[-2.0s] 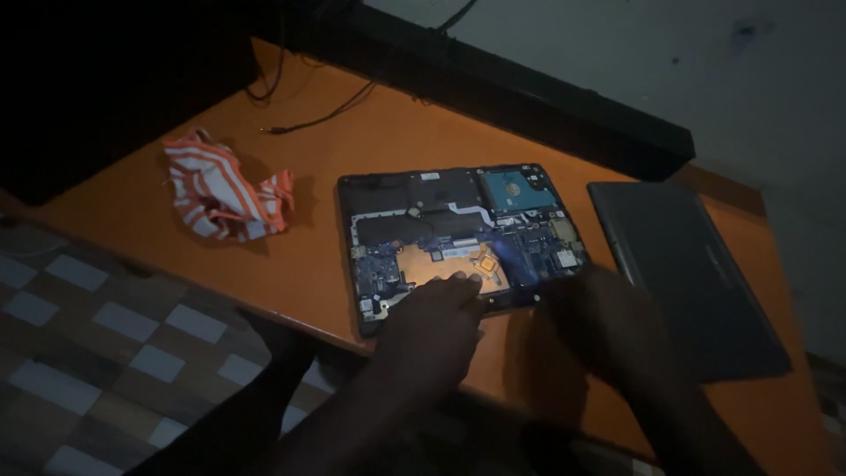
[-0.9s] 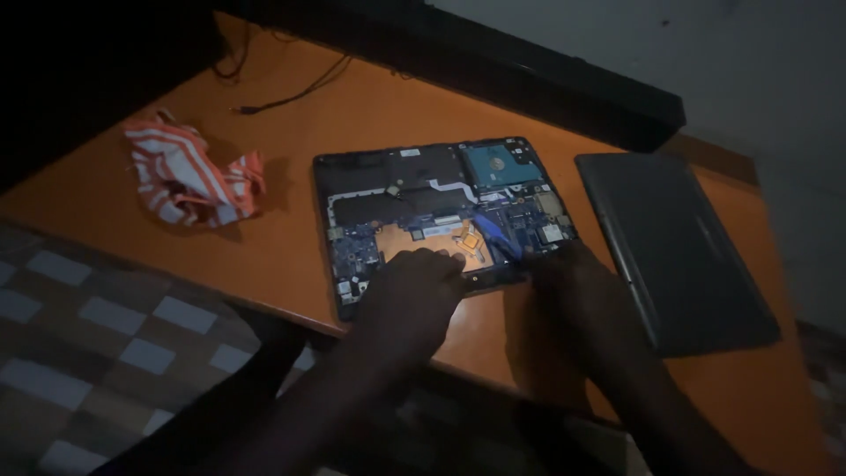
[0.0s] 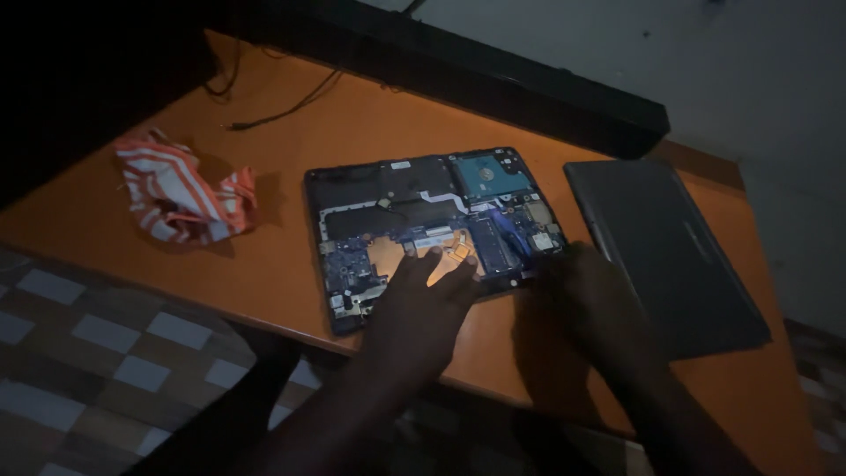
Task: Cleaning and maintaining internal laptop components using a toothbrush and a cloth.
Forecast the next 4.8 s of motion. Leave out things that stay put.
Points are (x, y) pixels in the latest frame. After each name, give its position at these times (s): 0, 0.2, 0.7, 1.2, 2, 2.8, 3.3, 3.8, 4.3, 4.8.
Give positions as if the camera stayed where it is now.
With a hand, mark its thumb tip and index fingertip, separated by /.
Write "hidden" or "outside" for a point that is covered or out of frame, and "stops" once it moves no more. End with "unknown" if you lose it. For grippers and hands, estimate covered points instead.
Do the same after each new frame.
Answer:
blue toothbrush: (516, 242) (525, 268) (518, 226) (546, 228) (566, 229) (553, 232) (555, 241) (567, 253) (575, 248) (554, 281)
left hand: (445, 318)/(472, 282) (450, 316)/(474, 282) (446, 319)/(470, 287) (456, 324)/(469, 287) (457, 328)/(475, 290) (463, 331)/(474, 278) (455, 335)/(473, 285) stops
right hand: (544, 287)/(547, 280) (541, 306)/(551, 310) (545, 262)/(548, 255) (562, 273)/(559, 268) (591, 259)/(579, 265) (581, 265)/(577, 276) (581, 267)/(577, 280) (597, 286)/(592, 276) (604, 286)/(593, 276) (586, 307)/(576, 312)

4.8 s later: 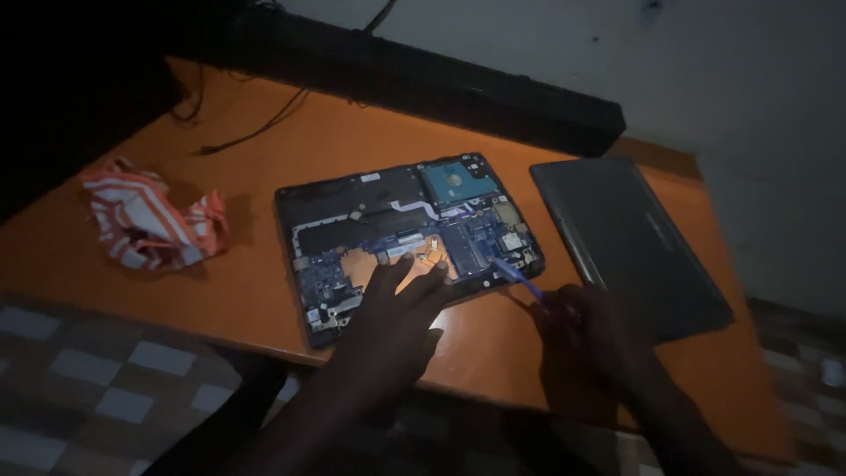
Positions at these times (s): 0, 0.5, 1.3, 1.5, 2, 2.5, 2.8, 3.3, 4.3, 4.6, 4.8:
blue toothbrush: (524, 280) (532, 286) (514, 264) (512, 285) (488, 276) (490, 264) (467, 265) (466, 271) (439, 226) (471, 199) (471, 214)
left hand: (433, 342)/(448, 291) (434, 346)/(446, 289) (435, 347)/(448, 293) (435, 350)/(447, 289) (438, 351)/(448, 292) (438, 348)/(448, 289) (436, 346)/(445, 286) (435, 348)/(449, 289) (423, 318)/(432, 279) (423, 326)/(425, 280) (430, 330)/(425, 282)
right hand: (554, 302)/(547, 308) (554, 315)/(553, 328) (537, 308)/(531, 307) (531, 314)/(527, 308) (531, 284)/(523, 293) (512, 295)/(509, 292) (514, 292)/(513, 299) (493, 318)/(502, 314) (455, 274)/(461, 263) (492, 225)/(497, 223) (521, 246)/(530, 243)

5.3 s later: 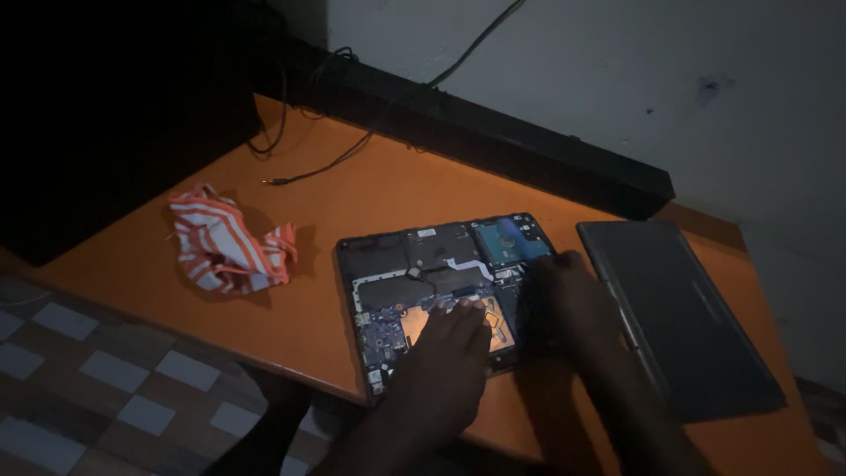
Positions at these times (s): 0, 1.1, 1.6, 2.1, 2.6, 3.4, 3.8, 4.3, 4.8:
blue toothbrush: (525, 249) (544, 226) (543, 225) (548, 224) (555, 235) (587, 235) (554, 214) (563, 226) (550, 229)
right hand: (542, 276)/(542, 271) (569, 259)/(564, 266) (579, 260)/(576, 258) (595, 253)/(588, 245) (594, 267)/(580, 252) (631, 247)/(634, 246) (591, 225)/(584, 217) (582, 236)/(577, 229) (578, 262)/(573, 255)

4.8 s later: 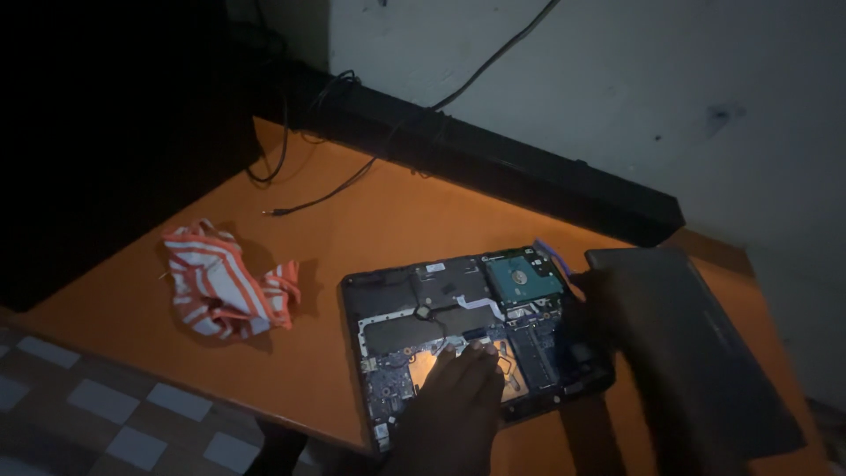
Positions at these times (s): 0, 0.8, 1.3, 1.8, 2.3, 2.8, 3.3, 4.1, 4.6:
blue toothbrush: (558, 262) (570, 260) (566, 263) (574, 266) (569, 274) (583, 293) (580, 294) (581, 309) (575, 299)
left hand: (498, 420)/(496, 371) (501, 425)/(496, 373) (498, 418)/(495, 369) (502, 416)/(502, 371) (489, 422)/(497, 365) (505, 421)/(502, 371) (502, 409)/(522, 380) (518, 421)/(524, 382) (521, 423)/(525, 385)
right hand: (587, 297)/(582, 289) (581, 314)/(578, 299) (583, 299)/(581, 278) (582, 295)/(580, 271) (599, 311)/(585, 306) (610, 331)/(604, 313) (612, 338)/(605, 315) (604, 347)/(595, 327) (596, 352)/(597, 330)

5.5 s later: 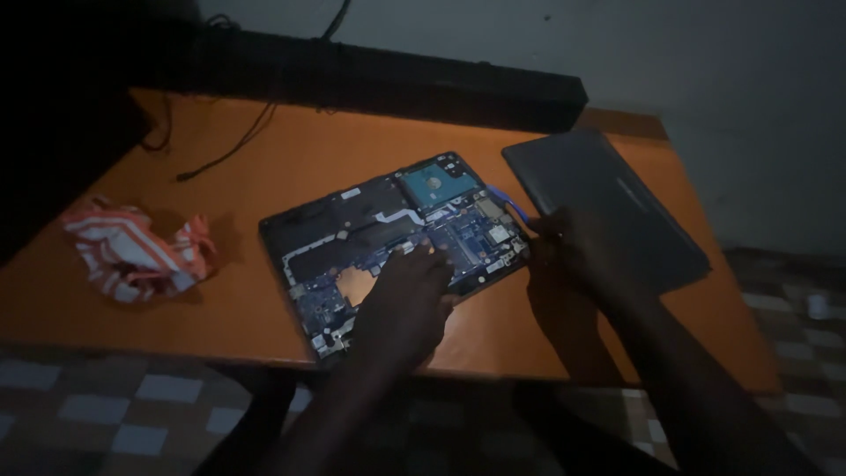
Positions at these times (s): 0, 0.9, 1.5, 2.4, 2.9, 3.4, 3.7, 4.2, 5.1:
blue toothbrush: (513, 205) (541, 250) (530, 245) (529, 253) (521, 249) (539, 236) (537, 232) (538, 233) (528, 238)
left hand: (456, 309)/(450, 282) (454, 299)/(449, 277) (451, 292)/(446, 257) stops
right hand: (547, 233)/(539, 229) (576, 278)/(559, 290) (565, 268)/(547, 297) (553, 277)/(548, 308) (555, 283)/(548, 288) (560, 277)/(554, 262) (566, 274)/(556, 257) (565, 270)/(556, 260) (556, 270)/(547, 268)

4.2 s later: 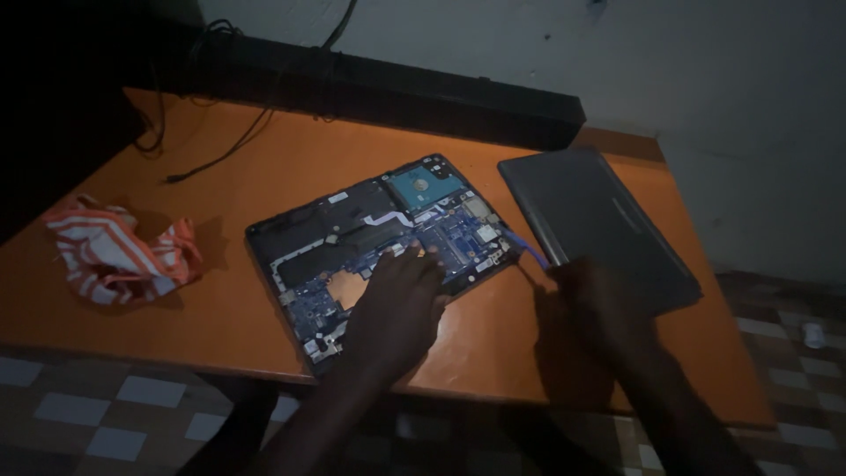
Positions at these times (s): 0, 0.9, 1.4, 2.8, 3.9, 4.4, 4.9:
blue toothbrush: (531, 251) (521, 256) (497, 259) (514, 231) (522, 280) (523, 282) (505, 283)
left hand: (446, 306)/(441, 274) (445, 307)/(441, 270) (443, 307)/(439, 274) (448, 307)/(442, 271) (446, 305)/(444, 271) (445, 308)/(444, 275) (383, 344)/(372, 275)
right hand: (557, 290)/(548, 279) (548, 289)/(539, 286) (521, 275)/(504, 296) (549, 267)/(537, 252) (543, 314)/(542, 311) (552, 306)/(546, 325) (528, 321)/(520, 310)

